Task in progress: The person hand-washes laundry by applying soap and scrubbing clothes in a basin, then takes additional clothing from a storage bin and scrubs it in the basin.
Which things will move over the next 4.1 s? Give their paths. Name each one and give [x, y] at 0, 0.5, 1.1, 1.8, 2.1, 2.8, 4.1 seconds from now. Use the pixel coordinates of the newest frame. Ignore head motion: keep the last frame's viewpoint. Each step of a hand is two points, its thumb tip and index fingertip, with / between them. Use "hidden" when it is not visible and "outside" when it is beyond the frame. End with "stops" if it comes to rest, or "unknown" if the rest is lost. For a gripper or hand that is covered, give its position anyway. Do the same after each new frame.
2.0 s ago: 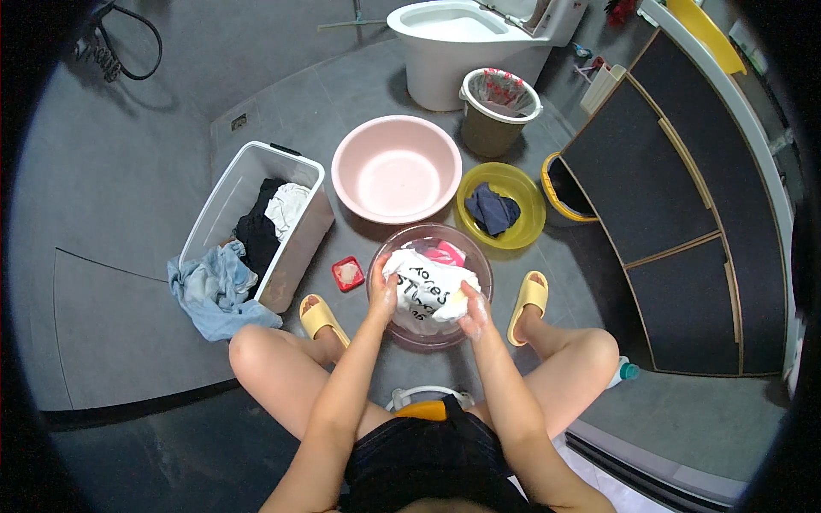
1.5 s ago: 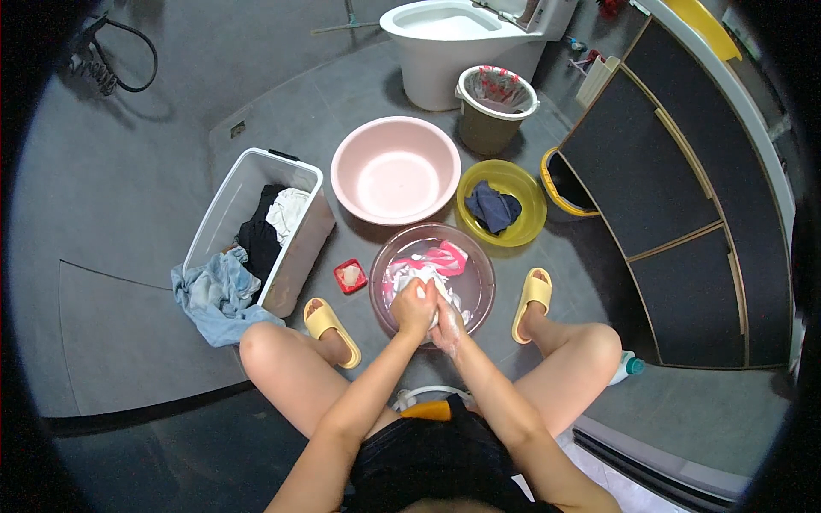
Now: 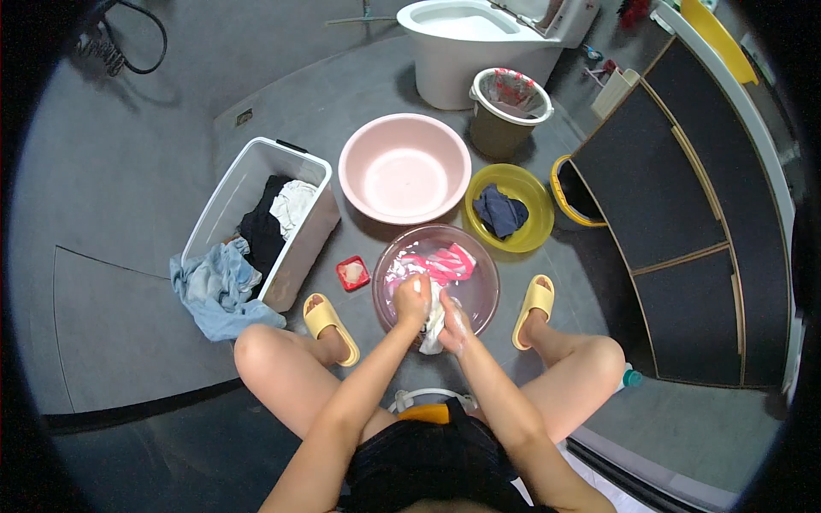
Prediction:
white shirt with black lettering: [432, 314] [425, 297] [413, 314] [399, 296] [397, 301] [419, 321] [462, 329]
light blue denim garment: [219, 291] [219, 291] [219, 291] [216, 292] [230, 296] [342, 269] [468, 273]
left hand: [427, 278]/[426, 284] [419, 289]/[411, 280] [360, 269]/[367, 266] [246, 255]/[231, 244] [226, 278]/[226, 274] [374, 301]/[383, 261] [458, 289]/[476, 278]
right hand: [444, 291]/[429, 289] [440, 283]/[422, 280] [408, 298]/[407, 304] [394, 272]/[394, 269] [398, 272]/[396, 272] [414, 275]/[400, 275] [488, 312]/[474, 311]

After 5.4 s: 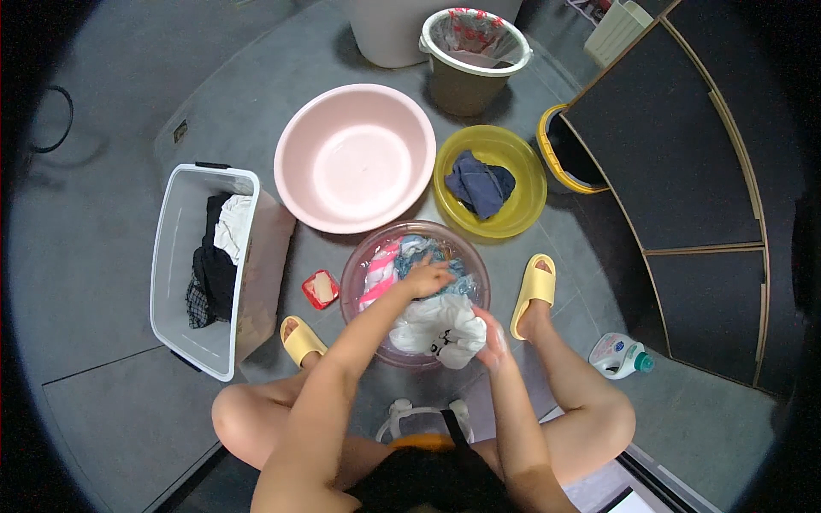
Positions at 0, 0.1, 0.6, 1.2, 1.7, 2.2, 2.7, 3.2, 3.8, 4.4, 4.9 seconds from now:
white shirt with black lettering: [441, 330] [445, 331] [399, 329] [361, 323] [368, 313] [378, 317] [440, 335] [441, 325] [444, 323] stops
plain white garment: [241, 235] [241, 235] [241, 235] [241, 235] [241, 241] [192, 299] [431, 276] [421, 252] [405, 255] [386, 302] [387, 298]
left hand: [446, 289]/[453, 277] [462, 291]/[466, 296] [399, 310]/[389, 293] [258, 325]/[253, 320] [245, 294]/[243, 288] [180, 282]/[180, 258] [331, 226]/[332, 208] [420, 293]/[404, 268] [415, 284]/[404, 261] [399, 326]/[394, 308] [408, 305]/[394, 284]
right hand: [475, 307]/[460, 306] [477, 304]/[462, 303] [412, 300]/[395, 300] [347, 286]/[341, 290] [360, 276]/[356, 280] [385, 285]/[368, 284] [487, 301]/[467, 295] [482, 298]/[462, 294] [483, 301]/[465, 297] [476, 304]/[459, 299] [477, 307]/[461, 303]

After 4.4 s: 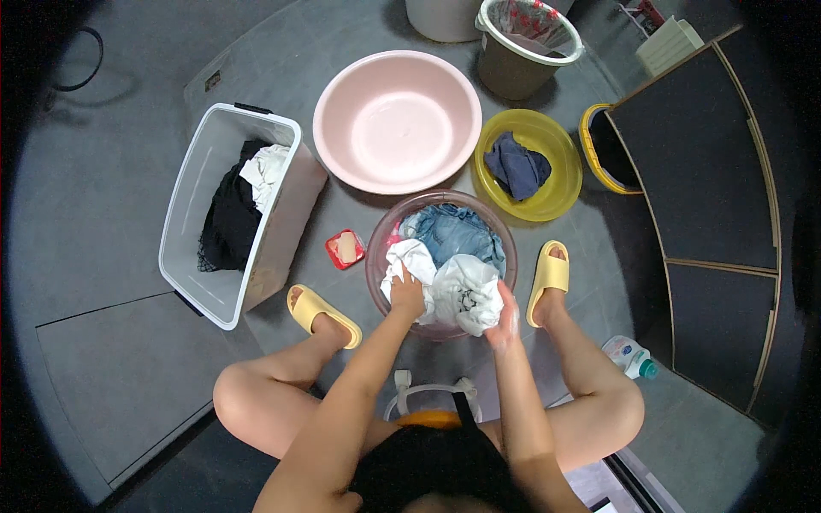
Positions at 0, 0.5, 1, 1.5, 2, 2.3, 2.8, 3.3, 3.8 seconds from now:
white shirt with black lettering: [467, 295] [469, 295] [461, 297] [442, 297] [445, 319] [444, 314] [431, 297] [444, 316] [427, 299]
plain white garment: [409, 269] [412, 264] [413, 285] [388, 311] [388, 311] [388, 311] [388, 311] [388, 311] hidden
left hand: [417, 295]/[414, 277] [429, 276]/[418, 252] [432, 272]/[426, 244] [434, 296]/[437, 269] [460, 285]/[453, 296] [439, 267]/[434, 273] [417, 279]/[419, 255] [455, 296]/[450, 297] [383, 259]/[389, 259]
right hand: [501, 282]/[484, 275] [501, 286]/[484, 279] [496, 286]/[490, 282] [469, 277]/[450, 275] [464, 265]/[448, 268] [459, 272]/[441, 279] [451, 270]/[438, 276] [445, 278]/[430, 287] [475, 297]/[470, 287]

